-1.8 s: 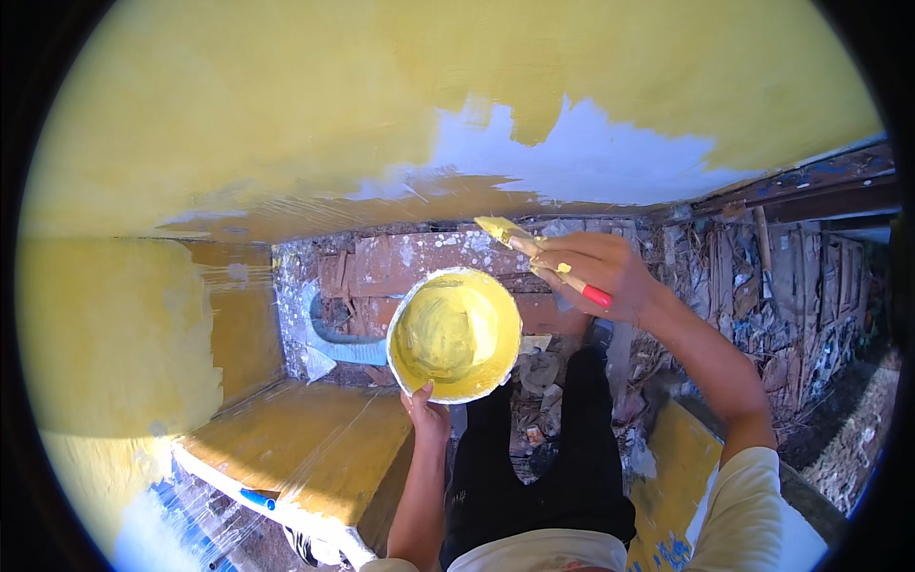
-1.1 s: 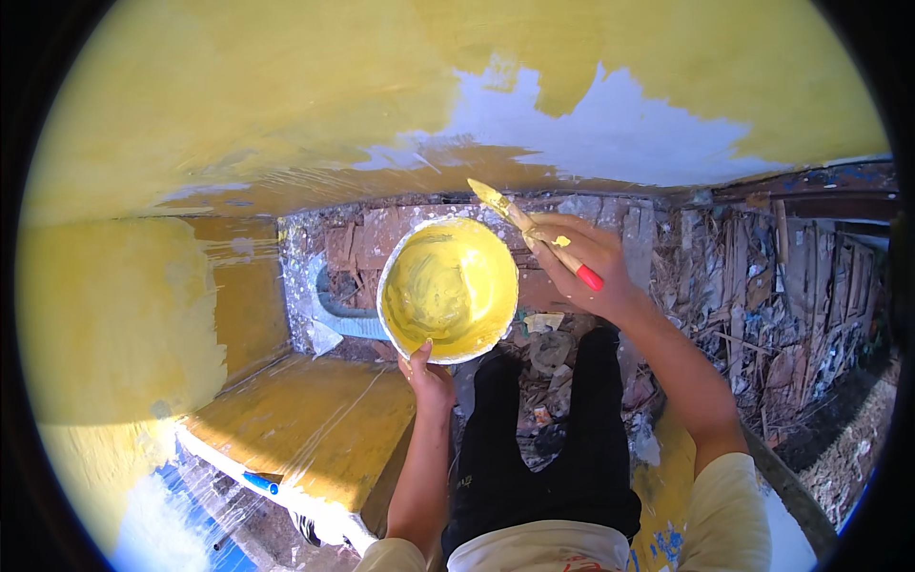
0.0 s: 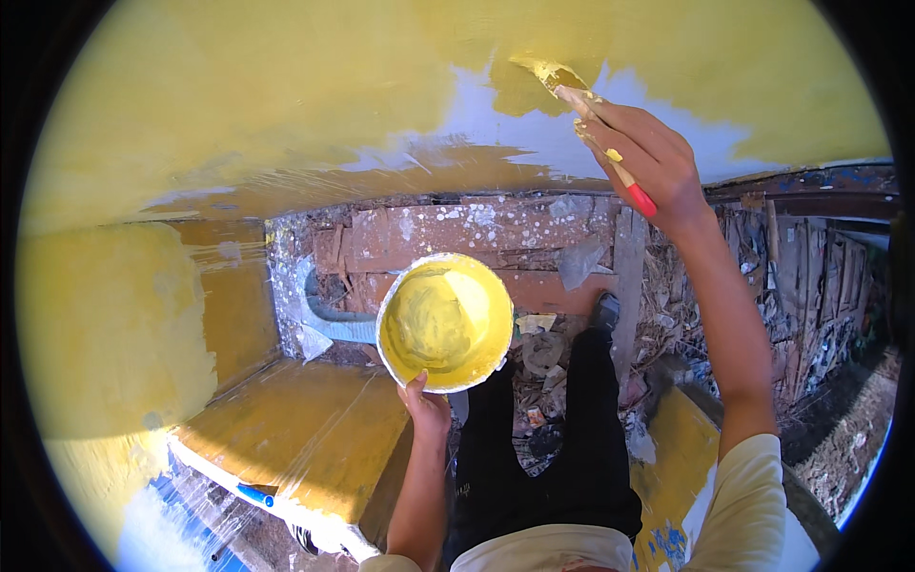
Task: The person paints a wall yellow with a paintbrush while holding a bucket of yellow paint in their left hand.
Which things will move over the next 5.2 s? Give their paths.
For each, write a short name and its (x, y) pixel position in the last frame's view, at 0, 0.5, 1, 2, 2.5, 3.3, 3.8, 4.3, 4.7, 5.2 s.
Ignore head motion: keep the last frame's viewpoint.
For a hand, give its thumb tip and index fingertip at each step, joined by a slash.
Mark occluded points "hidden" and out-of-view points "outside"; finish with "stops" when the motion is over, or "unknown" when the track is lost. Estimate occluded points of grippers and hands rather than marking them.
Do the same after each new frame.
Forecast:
white bucket of yellow paint: (445, 323) (447, 332) (446, 341) (458, 334) (458, 342) (451, 348) (454, 344) (473, 310) (480, 294) (478, 284)
wooden paintbrush with red-tipped handle: (588, 117) (564, 104) (525, 110) (581, 115) (507, 163) (507, 155) (567, 129) (559, 291) (556, 283) (597, 272)
left hand: (419, 376)/(413, 351) (421, 382)/(416, 356) (421, 391)/(416, 366) (432, 386)/(425, 359) (432, 391)/(424, 362) (426, 397)/(419, 370) (428, 391)/(422, 365) (453, 365)/(435, 338) (460, 353)/(440, 323) (456, 343)/(435, 315)
right hand: (600, 150)/(594, 128) (577, 146)/(566, 118) (541, 148)/(526, 128) (601, 152)/(593, 130) (533, 184)/(518, 174) (535, 168)/(517, 159) (594, 161)/(580, 147) (564, 298)/(567, 290) (558, 287)/(557, 277) (603, 274)/(600, 267)

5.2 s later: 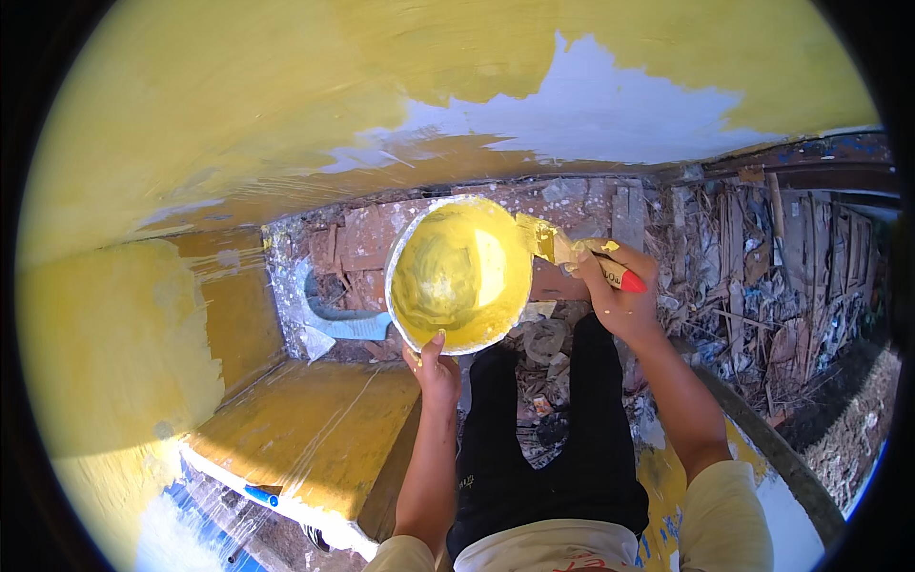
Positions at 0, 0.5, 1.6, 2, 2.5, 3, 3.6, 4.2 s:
white bucket of yellow paint: (460, 275) (433, 271) (417, 304) (416, 312) (423, 315) (417, 316) (420, 315) (431, 307)
wooden paintbrush with red-tipped handle: (578, 256) (600, 195) (579, 160) (566, 121) (539, 115) (536, 114) (586, 141) (625, 150)
left hand: (439, 335)/(420, 308) (413, 331)/(403, 304) (399, 360)/(388, 335) (397, 365)/(386, 340) (403, 368)/(393, 343) (397, 370)/(389, 343) (399, 371)/(392, 342) (411, 364)/(403, 334)
right hand: (583, 257)/(581, 250) (618, 200)/(611, 192) (593, 178)/(583, 161) (592, 158)/(580, 135) (578, 164)/(574, 141) (556, 156)/(553, 127) (594, 171)/(584, 146) (628, 170)/(623, 154)

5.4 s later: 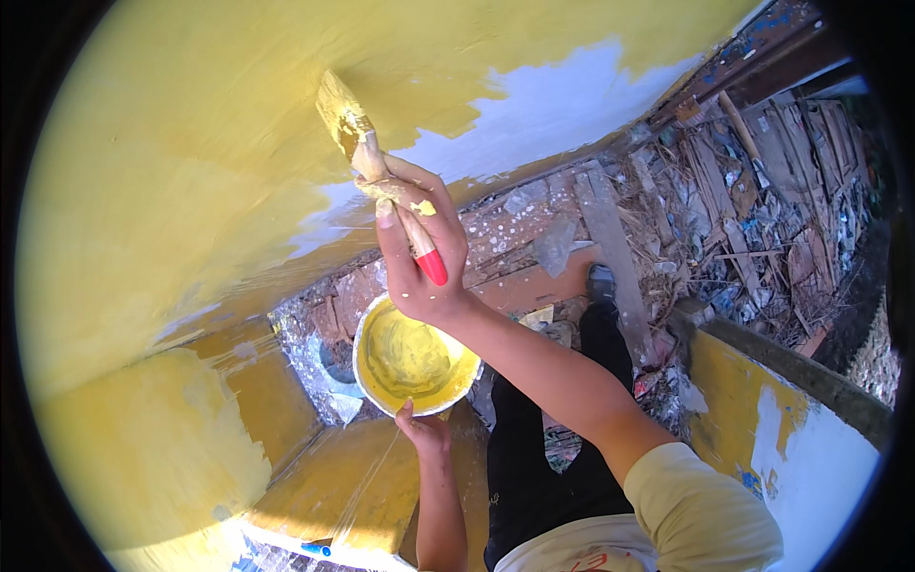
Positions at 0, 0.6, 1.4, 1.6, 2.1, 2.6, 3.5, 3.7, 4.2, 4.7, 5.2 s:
white bucket of yellow paint: (416, 355) (419, 357) (426, 342) (425, 346) (422, 354) (425, 368) (431, 376) (433, 377) (438, 360) (460, 285) (476, 259)
wooden paintbrush with red-tipped handle: (375, 169) (356, 196) (468, 147) (570, 148) (471, 158) (324, 256) (496, 163) (405, 199) (584, 145) (525, 275) (547, 246)
left hand: (408, 402)/(400, 379) (412, 397)/(401, 373) (417, 394)/(404, 369) (414, 399)/(403, 374) (412, 404)/(401, 381) (415, 413)/(405, 391) (420, 424)/(412, 402) (422, 423)/(413, 402) (425, 408)/(413, 386) (448, 347)/(429, 318) (462, 320)/(439, 292)
right hand: (398, 205)/(394, 174) (384, 223)/(377, 199) (476, 176)/(474, 154) (544, 156)/(549, 141) (479, 187)/(477, 169) (351, 273)/(336, 261) (487, 183)/(487, 167) (406, 224)/(401, 210) (576, 161)/(578, 146) (539, 297)/(533, 279) (558, 260)/(553, 246)

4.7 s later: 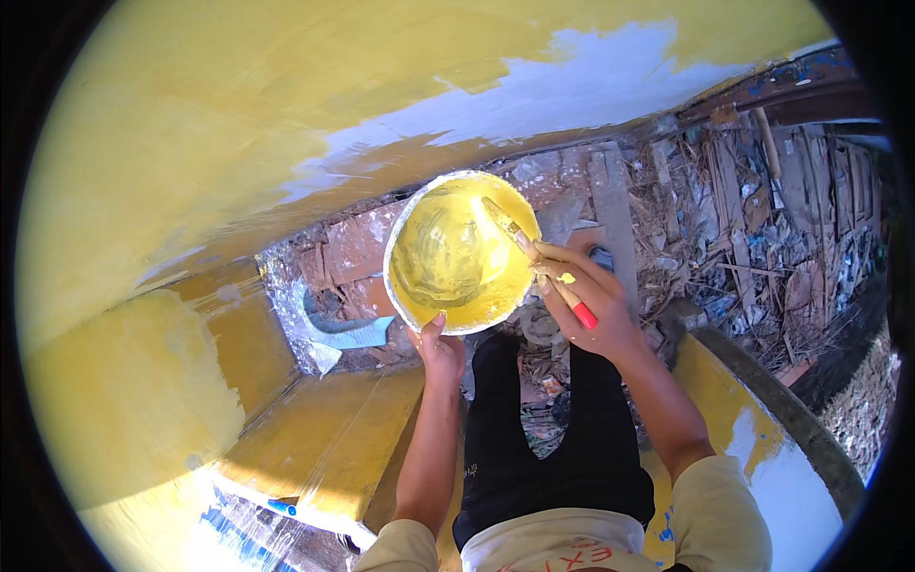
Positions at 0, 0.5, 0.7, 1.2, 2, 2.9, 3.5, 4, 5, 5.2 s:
white bucket of yellow paint: (460, 253) (481, 228) (480, 227) (467, 235) hidden (451, 278) (457, 284) (455, 288) (456, 296) (462, 293)
wooden paintbrush with red-tipped handle: (536, 257) (562, 228) (581, 230) (583, 238) (656, 93) (544, 110) (595, 113) (600, 108) (493, 111) (538, 103)
left hand: (439, 319)/(423, 285) (458, 293)/(437, 259) (457, 290)/(437, 258) (443, 296)/(430, 267) unknown
right hand: (548, 284)/(544, 264) (572, 245)/(568, 229) (592, 239)/(585, 228) (601, 245)/(593, 235) (679, 121)/(664, 102) (560, 139)/(562, 118) (577, 127)/(582, 113) (609, 135)/(604, 117) (504, 146)/(512, 114) (545, 138)/(547, 114)

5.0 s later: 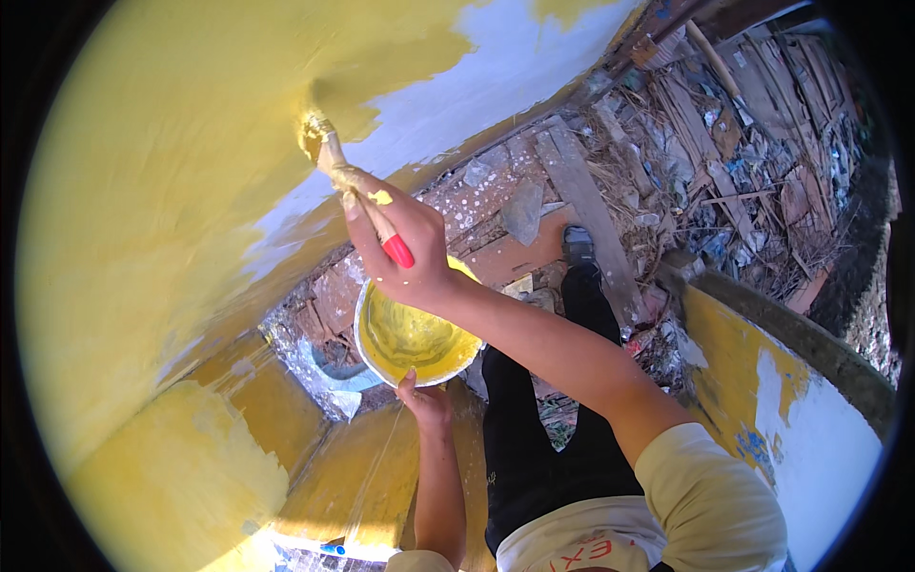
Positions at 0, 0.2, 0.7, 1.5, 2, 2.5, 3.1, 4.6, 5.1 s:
white bucket of yellow paint: (419, 326) (425, 322) (422, 340) (402, 312) (409, 284) (405, 296) (416, 301) (421, 316) (425, 320)
wooden paintbrush with red-tipped handle: (343, 174) (402, 136) (295, 201) (423, 286) (498, 242) (595, 44) (558, 56) (515, 64) (455, 70)
left hand: (411, 372)/(400, 346) (412, 377)/(401, 350) (411, 385)/(401, 359) (399, 370)/(388, 341) (401, 349)/(387, 319) (401, 353)/(388, 327) (406, 360)/(394, 334) (408, 378)/(394, 347) (412, 377)/(400, 347)
right hand: (365, 202)/(362, 169) (419, 167)/(417, 141) (329, 221)/(318, 190) (434, 302)/(433, 286) (518, 243)/(512, 238) (616, 65)/(605, 51) (584, 73)/(576, 61) (542, 89)/(532, 75) (470, 95)/(471, 74)

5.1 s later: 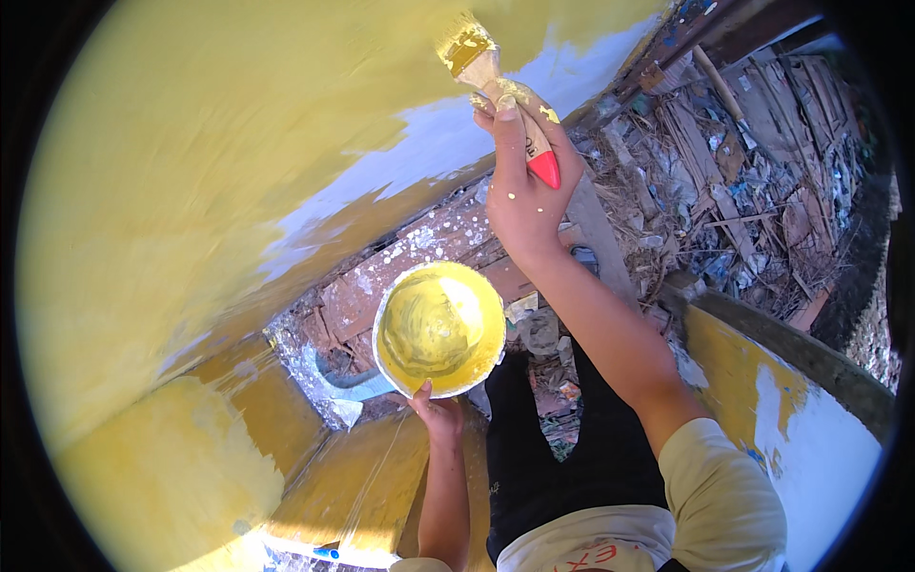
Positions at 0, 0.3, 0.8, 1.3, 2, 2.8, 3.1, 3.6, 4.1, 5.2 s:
white bucket of yellow paint: (439, 329) (447, 325) (446, 327) (455, 331) (466, 320) (469, 314) (465, 313) (468, 314) (460, 318) (458, 313)
wooden paintbrush with red-tipped handle: (495, 93) (505, 113) (481, 127) (623, 55) (632, 64) (642, 49) (591, 74) (578, 114) (644, 58) (582, 115)
left hand: (425, 384)/(413, 355) (434, 380)/(423, 350) (433, 381)/(422, 353) (439, 383)/(429, 355) (446, 375)/(435, 345) (449, 370)/(440, 339) (444, 371)/(434, 340) (447, 372)/(437, 340) (438, 374)/(427, 345) (438, 371)/(425, 341)
right hand: (508, 117)/(507, 98) (521, 139)/(516, 127) (513, 150)/(504, 136) (644, 74)/(630, 62) (653, 82)/(641, 70) (663, 70)/(649, 55) (607, 89)/(595, 79) (589, 120)/(583, 116) (658, 81)/(642, 65) (594, 117)/(589, 116)

